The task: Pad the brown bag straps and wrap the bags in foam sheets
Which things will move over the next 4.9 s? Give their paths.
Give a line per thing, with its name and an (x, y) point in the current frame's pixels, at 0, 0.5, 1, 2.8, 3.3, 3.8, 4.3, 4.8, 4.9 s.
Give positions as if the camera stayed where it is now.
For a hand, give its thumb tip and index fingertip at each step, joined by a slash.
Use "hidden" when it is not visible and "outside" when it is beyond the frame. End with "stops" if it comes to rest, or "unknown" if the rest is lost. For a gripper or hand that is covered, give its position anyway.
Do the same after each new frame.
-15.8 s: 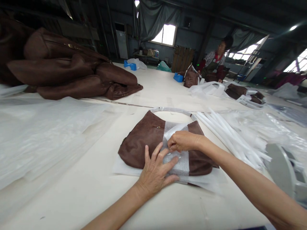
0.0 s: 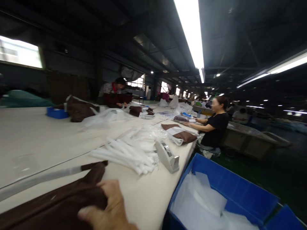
brown leather handbag: (60, 206) outside outside hidden hidden outside outside outside outside
right hand: (84, 211)/(98, 190) (128, 214)/(132, 192) outside unknown

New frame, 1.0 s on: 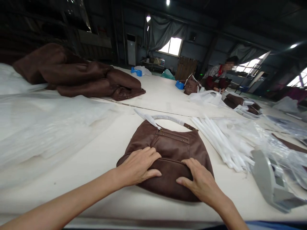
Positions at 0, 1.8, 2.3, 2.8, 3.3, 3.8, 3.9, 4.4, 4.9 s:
brown leather handbag: (166, 160) hidden hidden (162, 151) (168, 155) (168, 155) (167, 151) (169, 147) (172, 144)

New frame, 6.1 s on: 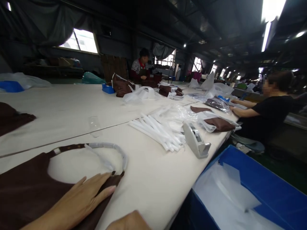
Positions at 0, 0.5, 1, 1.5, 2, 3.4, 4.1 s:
brown leather handbag: (34, 198) (40, 195) (47, 192) hidden hidden outside outside
white hang tag with string: hidden hidden hidden (155, 148) (99, 201) (147, 191) hidden

